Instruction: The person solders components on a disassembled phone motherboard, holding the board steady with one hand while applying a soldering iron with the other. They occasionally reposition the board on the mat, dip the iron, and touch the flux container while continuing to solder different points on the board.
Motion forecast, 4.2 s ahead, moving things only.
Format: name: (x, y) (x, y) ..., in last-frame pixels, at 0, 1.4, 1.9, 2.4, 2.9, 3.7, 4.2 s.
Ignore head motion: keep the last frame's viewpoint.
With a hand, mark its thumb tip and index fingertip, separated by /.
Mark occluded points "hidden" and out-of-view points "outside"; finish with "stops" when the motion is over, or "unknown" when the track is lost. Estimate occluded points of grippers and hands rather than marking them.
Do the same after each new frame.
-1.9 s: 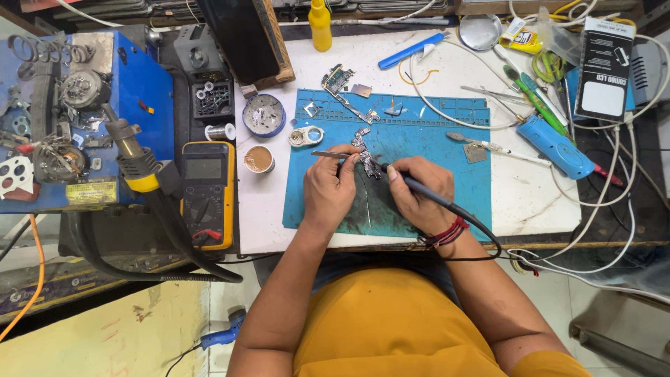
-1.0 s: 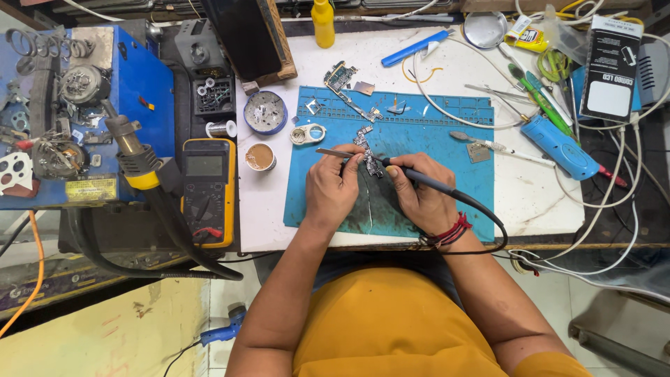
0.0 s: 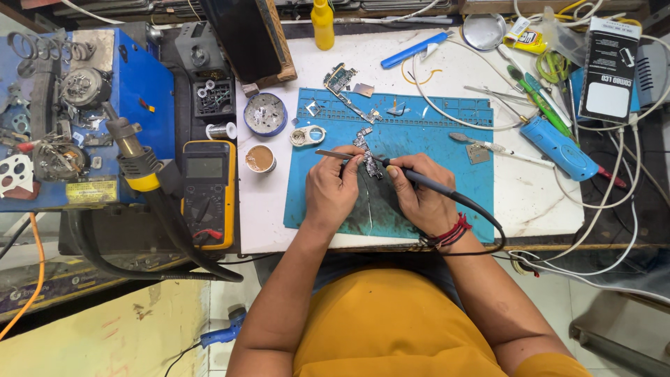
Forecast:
grey-handled soldering iron: (415, 176) (413, 181) (415, 176) (390, 175) (407, 167) (413, 180) (413, 179)
right hand: (390, 167)/(394, 163) (388, 170)/(392, 166) (395, 166)/(398, 164) (373, 180)/(378, 156) (388, 161)/(400, 138) (386, 171)/(390, 165) (388, 172)/(390, 164)

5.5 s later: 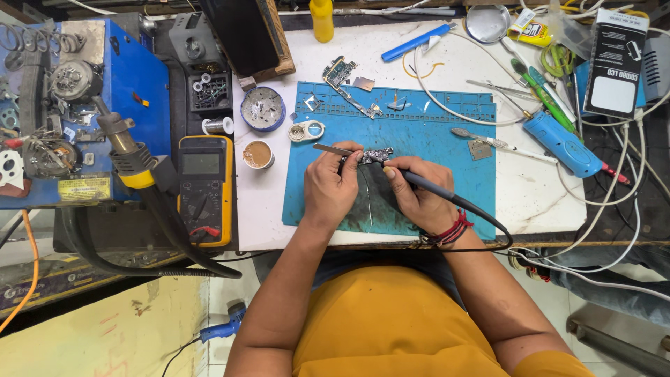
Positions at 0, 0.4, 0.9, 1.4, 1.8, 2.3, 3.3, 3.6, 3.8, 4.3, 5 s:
grey-handled soldering iron: (411, 178) (412, 177) (420, 167) (422, 168) (422, 169) (419, 172) stops
right hand: (387, 168)/(389, 163) (388, 167)/(390, 163) (398, 157)/(403, 147) (401, 151)/(405, 147) (398, 156)/(401, 156) (396, 161)/(398, 161) stops

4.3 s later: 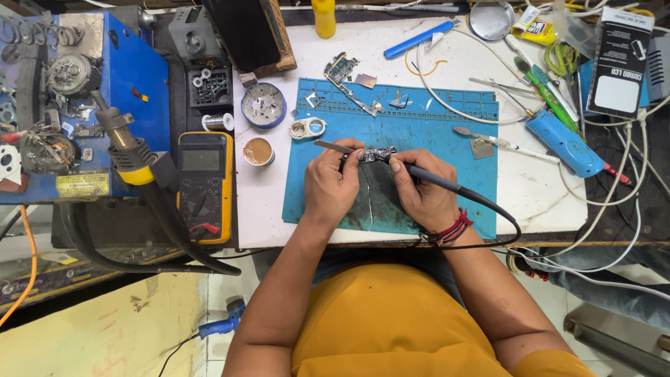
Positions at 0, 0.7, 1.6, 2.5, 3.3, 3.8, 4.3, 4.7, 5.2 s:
right hand: (394, 161)/(397, 159) (393, 160)/(396, 158) (394, 160)/(396, 157) (394, 161)/(397, 160) (395, 161)/(399, 161) (396, 161)/(400, 161) (396, 161)/(400, 163) (396, 157)/(396, 145) (391, 163)/(403, 144)

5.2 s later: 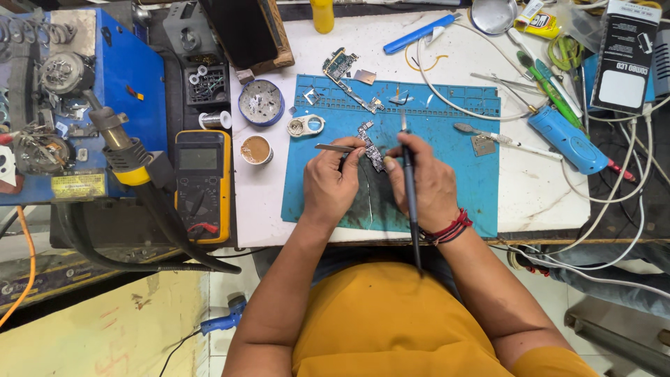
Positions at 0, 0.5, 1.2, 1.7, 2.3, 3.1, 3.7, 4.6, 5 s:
right hand: (391, 161)/(403, 141) (396, 163)/(396, 160) (392, 161)/(393, 159) (391, 162)/(391, 160) (392, 163)/(393, 161) (395, 162)/(396, 160) stops

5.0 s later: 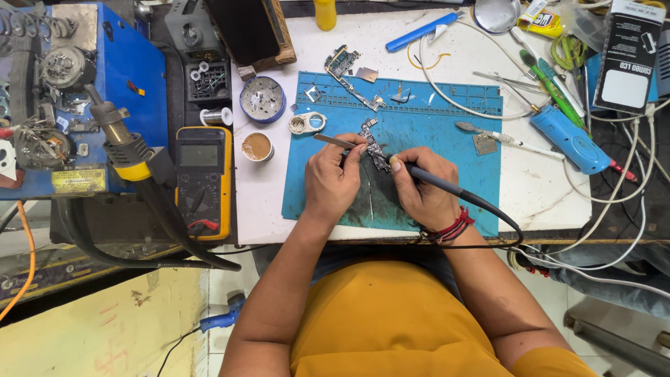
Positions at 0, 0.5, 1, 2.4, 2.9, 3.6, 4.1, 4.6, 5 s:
grey-handled soldering iron: (417, 172) (416, 172) (416, 171) (418, 160) (420, 160) stops
right hand: (393, 160)/(400, 160) (392, 160)/(399, 160) (391, 160)/(399, 160) (390, 148)/(400, 151) (390, 148)/(400, 152) (393, 148)/(402, 153) (391, 148)/(401, 153) (393, 148)/(402, 154) (396, 144)/(402, 140)

